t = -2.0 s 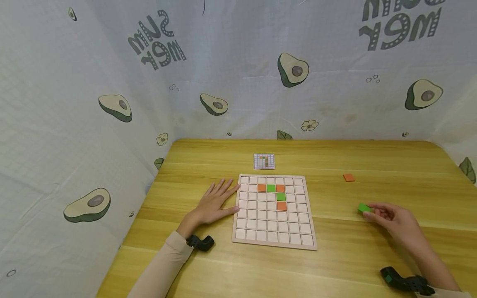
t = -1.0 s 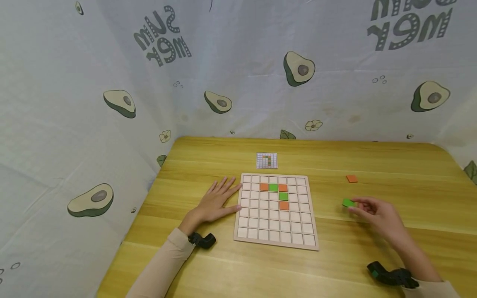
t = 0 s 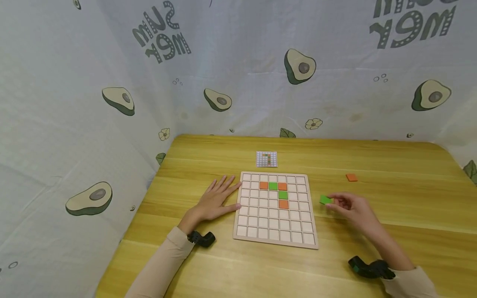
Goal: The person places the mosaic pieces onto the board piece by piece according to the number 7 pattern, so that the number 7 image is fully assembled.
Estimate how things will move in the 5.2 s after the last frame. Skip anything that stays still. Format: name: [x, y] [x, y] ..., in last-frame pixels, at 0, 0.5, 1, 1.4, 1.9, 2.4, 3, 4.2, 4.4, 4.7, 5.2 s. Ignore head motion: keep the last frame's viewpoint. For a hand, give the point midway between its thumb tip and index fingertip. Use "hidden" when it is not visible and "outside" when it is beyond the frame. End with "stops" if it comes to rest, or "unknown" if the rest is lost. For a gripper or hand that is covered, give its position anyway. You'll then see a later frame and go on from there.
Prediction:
green square mosaic tile: [326, 199] [316, 200] [308, 203] [299, 205] [292, 208] [286, 211] stops
right hand: [338, 202] [327, 203] [320, 205] [310, 207] [302, 211] [296, 213] stops

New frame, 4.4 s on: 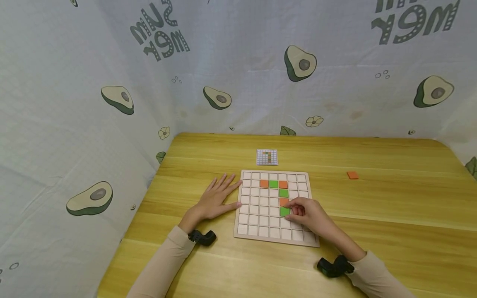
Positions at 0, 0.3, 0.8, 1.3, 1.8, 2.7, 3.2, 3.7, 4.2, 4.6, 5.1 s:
right hand: [295, 214] [295, 214] [294, 214] [297, 212] [308, 204] [339, 193] [354, 189] [361, 186] [366, 183] [369, 180] [369, 176]

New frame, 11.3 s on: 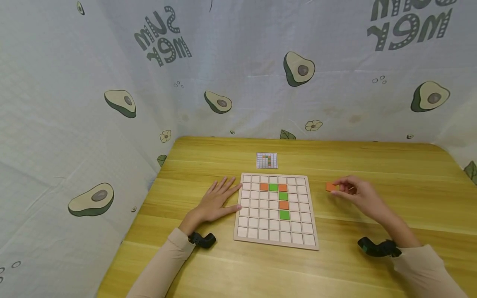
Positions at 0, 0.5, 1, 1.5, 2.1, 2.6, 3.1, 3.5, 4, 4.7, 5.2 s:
orange square mosaic tile: [332, 187] [326, 191] [319, 196] [311, 202] [302, 209] [293, 216] [289, 220] [287, 223] stops
right hand: [344, 190] [338, 194] [331, 200] [323, 205] [313, 213] [304, 221] [299, 225] [296, 226] stops

